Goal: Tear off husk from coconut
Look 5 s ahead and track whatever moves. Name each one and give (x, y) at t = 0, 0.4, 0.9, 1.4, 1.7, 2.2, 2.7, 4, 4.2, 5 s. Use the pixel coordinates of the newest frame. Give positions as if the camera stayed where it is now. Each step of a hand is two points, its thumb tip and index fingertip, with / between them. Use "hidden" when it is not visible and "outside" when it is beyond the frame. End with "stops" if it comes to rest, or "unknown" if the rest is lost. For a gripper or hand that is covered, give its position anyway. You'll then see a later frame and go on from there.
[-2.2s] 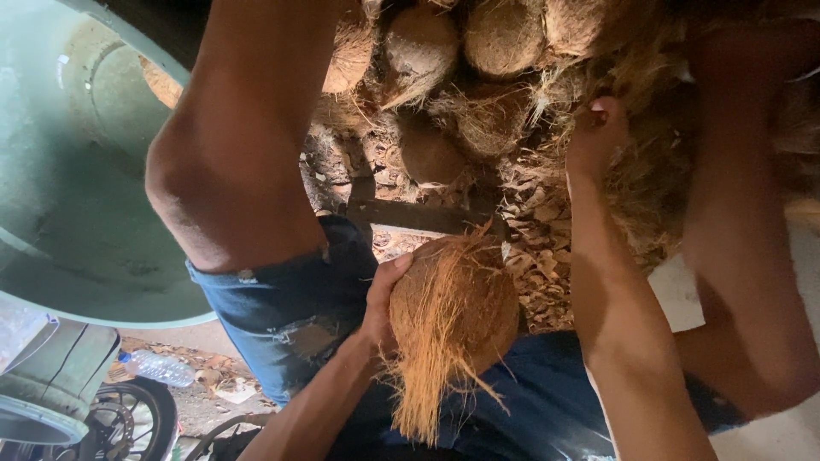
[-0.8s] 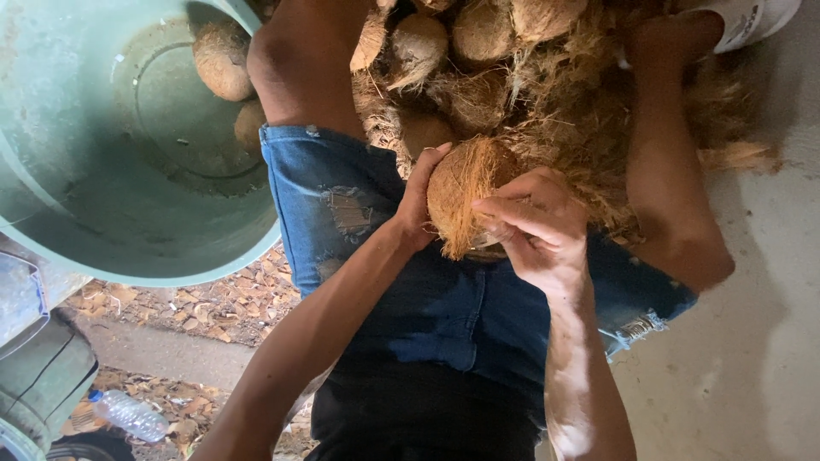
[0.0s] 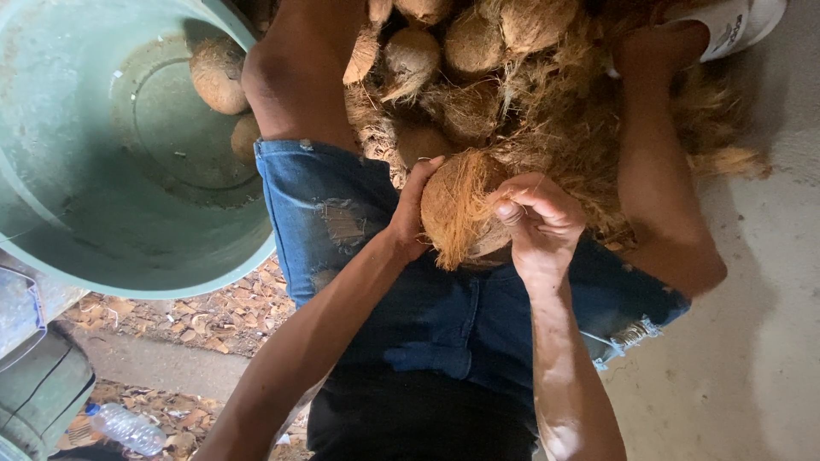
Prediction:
brown coconut with fibrous tuft: (466, 205) (467, 207) (464, 208) (462, 207) (464, 207) (463, 207) (463, 210) (471, 221) stops
left hand: (443, 153)/(468, 162) (442, 157)/(466, 165) (445, 162)/(473, 170) (441, 157)/(467, 167) (443, 156)/(466, 168) (441, 156)/(469, 167) (444, 164)/(469, 170) (453, 170)/(479, 184) (453, 168)/(475, 176) (452, 170)/(469, 177)
right hand: (499, 199)/(501, 204) (507, 204)/(502, 208) (480, 220)/(472, 204) (485, 194)/(482, 200) (495, 186)/(488, 198) (482, 220)/(471, 192) (470, 223)/(471, 214) (493, 265)/(474, 240) (486, 249)/(484, 233) (478, 210)/(474, 204)

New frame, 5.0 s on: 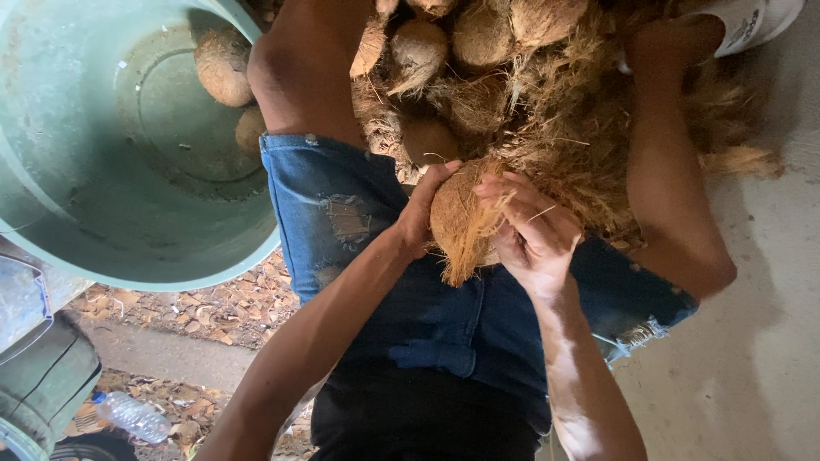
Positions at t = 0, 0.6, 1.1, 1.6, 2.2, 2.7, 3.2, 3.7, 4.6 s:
thin strip of husk fibers: hidden (523, 190) (570, 161) (602, 134) (644, 132) (639, 97) (598, 89) (575, 89) hidden
left hand: (457, 166)/(474, 173) (462, 163)/(484, 175) (460, 161)/(487, 175) (467, 165)/(491, 175) (449, 169)/(474, 176) (443, 153)/(473, 165) (439, 159)/(471, 174) (443, 157)/(467, 162) (440, 164)/(470, 170)
right hand: (483, 209)/(480, 202) (517, 180)/(503, 196) (558, 173)/(528, 185) (597, 147)/(572, 155) (635, 140)/(608, 148) (621, 109)/(607, 109) (583, 100)/(586, 102) (569, 94)/(572, 95) (592, 98)/(602, 102)

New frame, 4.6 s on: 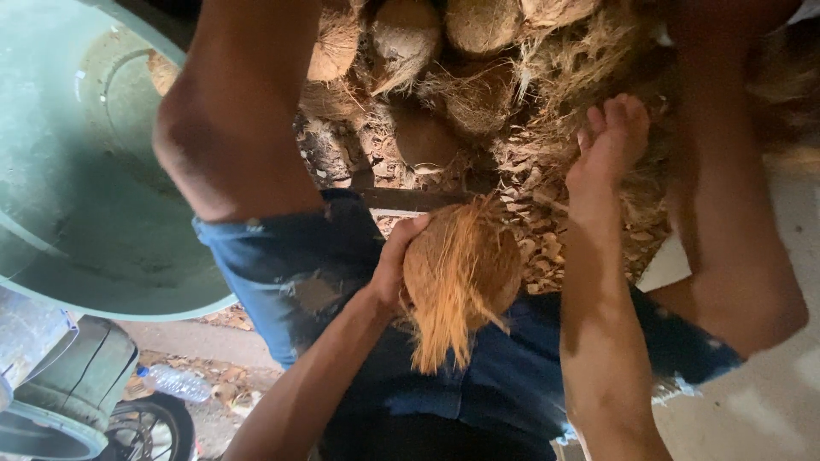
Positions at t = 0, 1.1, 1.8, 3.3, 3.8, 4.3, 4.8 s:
bunch of husk fibers: hidden hidden hidden (503, 295) (511, 326) (477, 385) (497, 363)
left hand: (420, 225)/(459, 217) (427, 217)/(465, 213) (439, 219)/(474, 216) (439, 224)/(466, 210) (449, 229)/(474, 214) (436, 228)/(472, 223) (443, 243)/(478, 221)
right hand: (617, 101)/(630, 102) (464, 386)/(475, 355) (442, 372)/(444, 344) (490, 299)/(469, 307) (487, 335)/(469, 322) (443, 374)/(437, 339) (473, 359)/(464, 329)

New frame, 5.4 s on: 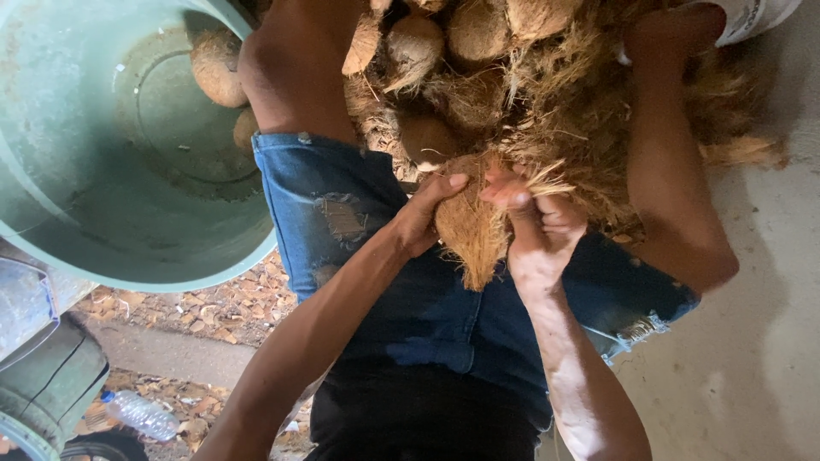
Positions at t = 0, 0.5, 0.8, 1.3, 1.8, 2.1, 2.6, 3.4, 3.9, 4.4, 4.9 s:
brown coconut with fibrous tuft: (479, 214) (483, 220) (481, 226) (485, 230) (485, 230) (485, 231) (490, 205) (477, 196) (479, 196) (478, 210) (482, 207)
bunch of husk fibers: (545, 181) (558, 183) (529, 228) (540, 186) (565, 192) (581, 193) (585, 173) (568, 144) (581, 138) (546, 154) (595, 140)
left hand: (466, 178)/(478, 165) (474, 185)/(486, 167) (471, 170)/(502, 177) (483, 181)/(502, 185) (485, 188)/(501, 176) (485, 190)/(497, 176) (479, 151)/(507, 163) (479, 153)/(488, 138) (477, 159)/(484, 135) (474, 158)/(498, 166) (478, 174)/(497, 153)
right hand: (513, 185)/(494, 201) (534, 189)/(507, 208) (499, 235)/(484, 222) (535, 192)/(519, 227) (567, 197)/(543, 229) (577, 209)/(560, 229) (555, 221)/(555, 141) (521, 147)/(509, 163) (536, 146)/(518, 164) (511, 173)/(498, 191) (590, 153)/(570, 184)

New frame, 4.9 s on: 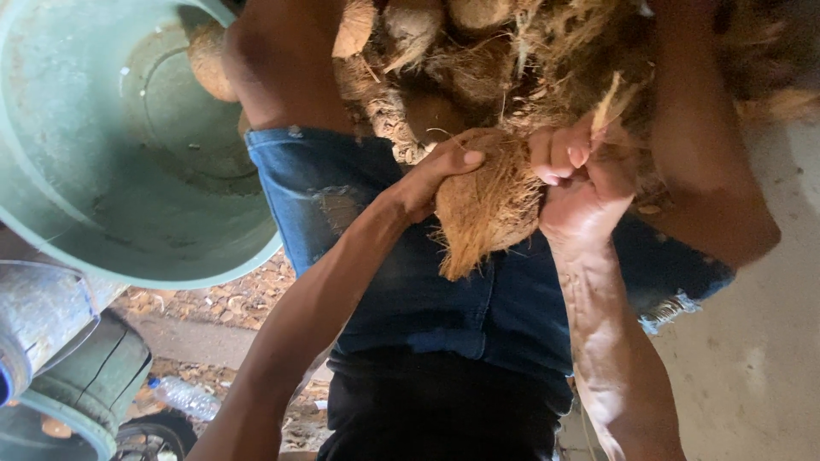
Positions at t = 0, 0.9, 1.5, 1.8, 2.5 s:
bunch of husk fibers: (605, 113) (592, 134) (537, 139) (596, 113) (581, 110)
left hand: (480, 158)/(503, 132) (481, 131)/(496, 116) (495, 150)/(511, 137) (490, 145)/(505, 133) (488, 150)/(509, 151)
right hand: (600, 128)/(579, 164) (590, 145)/(553, 185) (531, 153)/(508, 194) (588, 142)/(548, 175) (556, 156)/(515, 150)

